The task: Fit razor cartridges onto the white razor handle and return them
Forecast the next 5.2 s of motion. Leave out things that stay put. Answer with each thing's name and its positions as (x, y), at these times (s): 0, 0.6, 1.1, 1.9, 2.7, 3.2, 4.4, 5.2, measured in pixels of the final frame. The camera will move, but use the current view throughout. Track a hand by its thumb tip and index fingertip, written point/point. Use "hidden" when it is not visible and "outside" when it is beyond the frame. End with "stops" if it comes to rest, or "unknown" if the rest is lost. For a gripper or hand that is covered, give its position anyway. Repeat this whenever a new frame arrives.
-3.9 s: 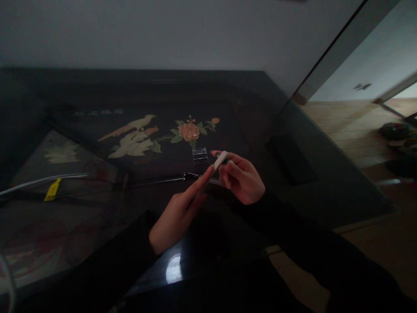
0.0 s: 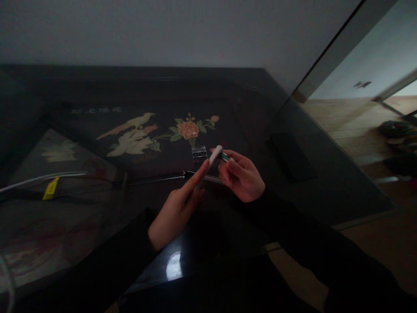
left hand: (203, 191)/(206, 163) (203, 190)/(207, 163) (205, 195)/(211, 166) (202, 189)/(206, 161) (201, 188)/(205, 161) (206, 196)/(213, 167) (202, 190)/(207, 162) (202, 190)/(207, 163)

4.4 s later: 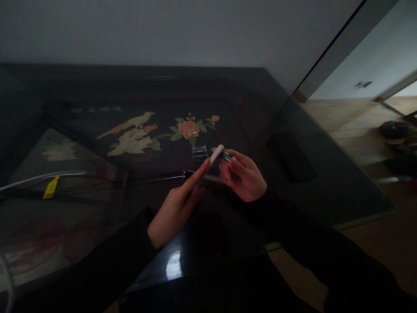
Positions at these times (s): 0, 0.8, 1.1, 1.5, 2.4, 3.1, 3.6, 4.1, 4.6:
white toothbrush: (207, 170) (207, 171) (206, 171) (211, 174) (202, 180) (183, 166) (183, 163) (192, 169) (202, 174)
razor cartridge with green strip: (227, 156) (225, 158) (224, 157) (220, 152) hidden (199, 181) (199, 183) (202, 184) (207, 201)
left hand: (203, 189)/(207, 161) (203, 190)/(208, 162) (202, 190)/(207, 162) (204, 194)/(210, 164) (196, 186)/(198, 186) (200, 185)/(198, 177) (206, 189)/(201, 179) (201, 185)/(207, 185) (202, 205)/(217, 203)
right hand: (229, 158)/(218, 155) (226, 160)/(216, 154) (226, 160)/(217, 156) (226, 159)/(214, 152) (193, 195)/(199, 186) (200, 188)/(198, 178) (206, 183)/(201, 182) (207, 182)/(199, 179) (206, 182)/(203, 174)

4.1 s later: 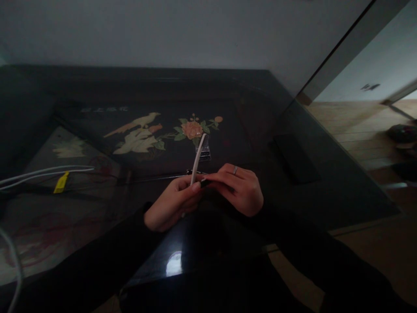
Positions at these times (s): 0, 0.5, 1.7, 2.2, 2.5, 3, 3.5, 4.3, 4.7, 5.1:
white toothbrush: (195, 168) (205, 173) (215, 181) (220, 184) (217, 183) (211, 163) (208, 170) (208, 171) (204, 176) (209, 168)
razor cartridge with green strip: (205, 183) (210, 200) hidden hidden hidden (183, 163) (186, 168) (187, 169) (187, 163) (187, 168)
left hand: (204, 184)/(210, 184) (205, 203)/(219, 201) (202, 188)/(211, 183) (206, 196)/(213, 185) (204, 196)/(211, 185) (181, 168)/(192, 157) (187, 173)/(194, 157) (190, 175)/(194, 157) (190, 173)/(192, 158) (190, 176)/(191, 159)
right hand: (209, 181)/(202, 178) (209, 181)/(206, 173) (204, 187)/(204, 182) (209, 186)/(205, 186) (208, 187)/(202, 179) (222, 178)/(207, 156) (218, 181)/(203, 164) (217, 181)/(202, 165) (215, 188)/(199, 172) (217, 180)/(203, 163)

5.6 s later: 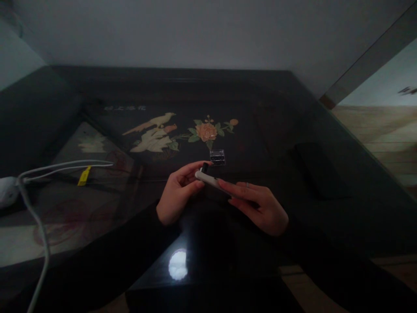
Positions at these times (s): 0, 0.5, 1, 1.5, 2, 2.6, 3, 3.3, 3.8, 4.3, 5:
white toothbrush: (220, 185) (227, 176) (222, 185) (227, 178) (225, 182) (224, 181) (227, 177) (222, 184) (223, 182) (225, 179) (222, 183)
right hand: (231, 199)/(216, 180) (233, 189)/(221, 170) (232, 198)/(217, 180) (233, 191)/(220, 172) (232, 195)/(218, 177) (232, 192)/(218, 174) (233, 191)/(220, 172) (231, 198)/(217, 179) (231, 196)/(217, 177) (232, 193)/(219, 173) (230, 199)/(216, 178)

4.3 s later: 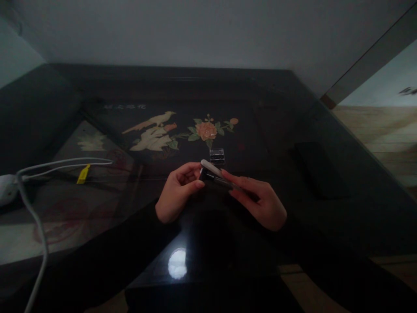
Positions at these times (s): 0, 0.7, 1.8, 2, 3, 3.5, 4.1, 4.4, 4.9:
white toothbrush: (225, 177) (221, 181) (221, 184) (224, 177) (226, 177) (219, 186) (225, 176) (223, 180) (221, 182)
right hand: (231, 191)/(219, 172) (229, 198)/(216, 177) (230, 200)/(216, 180) (231, 193)/(219, 172) (232, 191)/(219, 172) (229, 200)/(215, 182) (232, 190)/(219, 171) (230, 196)/(218, 176) (229, 197)/(217, 177)

